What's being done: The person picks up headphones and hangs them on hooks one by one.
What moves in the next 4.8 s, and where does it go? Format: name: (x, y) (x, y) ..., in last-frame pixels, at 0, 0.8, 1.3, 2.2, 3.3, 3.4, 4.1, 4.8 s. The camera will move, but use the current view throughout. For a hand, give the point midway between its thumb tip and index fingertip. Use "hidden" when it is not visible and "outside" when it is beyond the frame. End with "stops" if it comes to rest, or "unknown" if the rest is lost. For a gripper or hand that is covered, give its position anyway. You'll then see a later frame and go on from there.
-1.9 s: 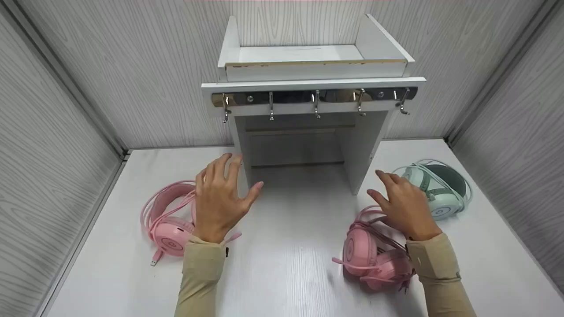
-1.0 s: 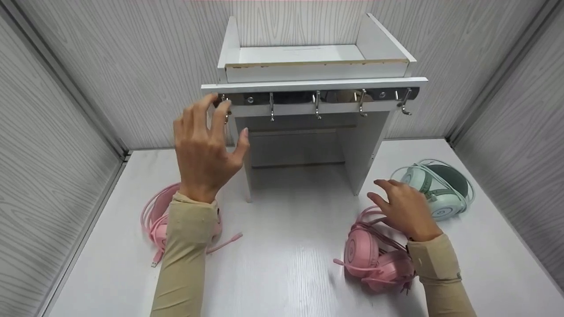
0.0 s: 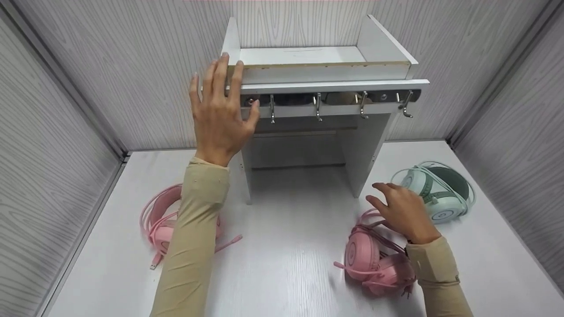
right hand: (366, 187) (368, 187) (372, 188) (380, 194) (405, 223) (407, 225) (411, 237) (405, 246)

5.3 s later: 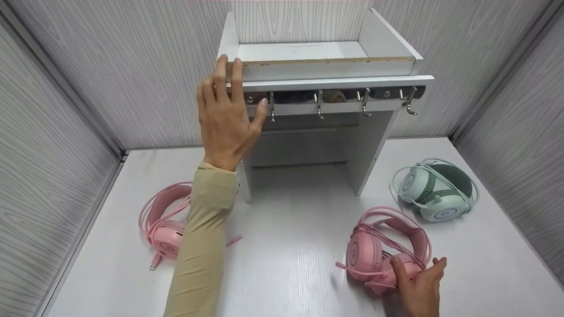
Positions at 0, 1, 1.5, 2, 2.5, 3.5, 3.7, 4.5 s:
pink headphones with microphone: (388, 250) (384, 248) (384, 248) (385, 247) (384, 246) (389, 240) (391, 239) (398, 231)
right hand: (416, 252) (413, 253) (406, 254) (402, 252) (403, 250) (411, 246) (413, 244) (420, 239)

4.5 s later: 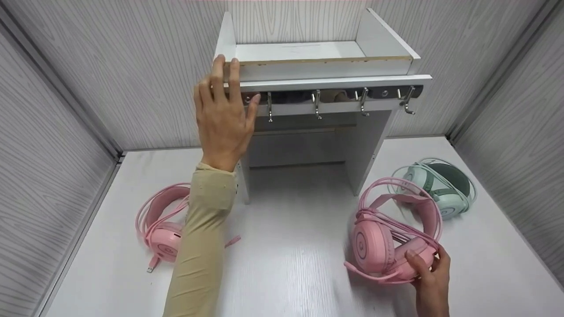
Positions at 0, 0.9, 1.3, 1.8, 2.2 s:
pink headphones with microphone: (397, 231) (404, 220) (405, 217) (407, 211) hidden
right hand: (419, 239) (425, 230) (425, 227) (427, 222) unknown

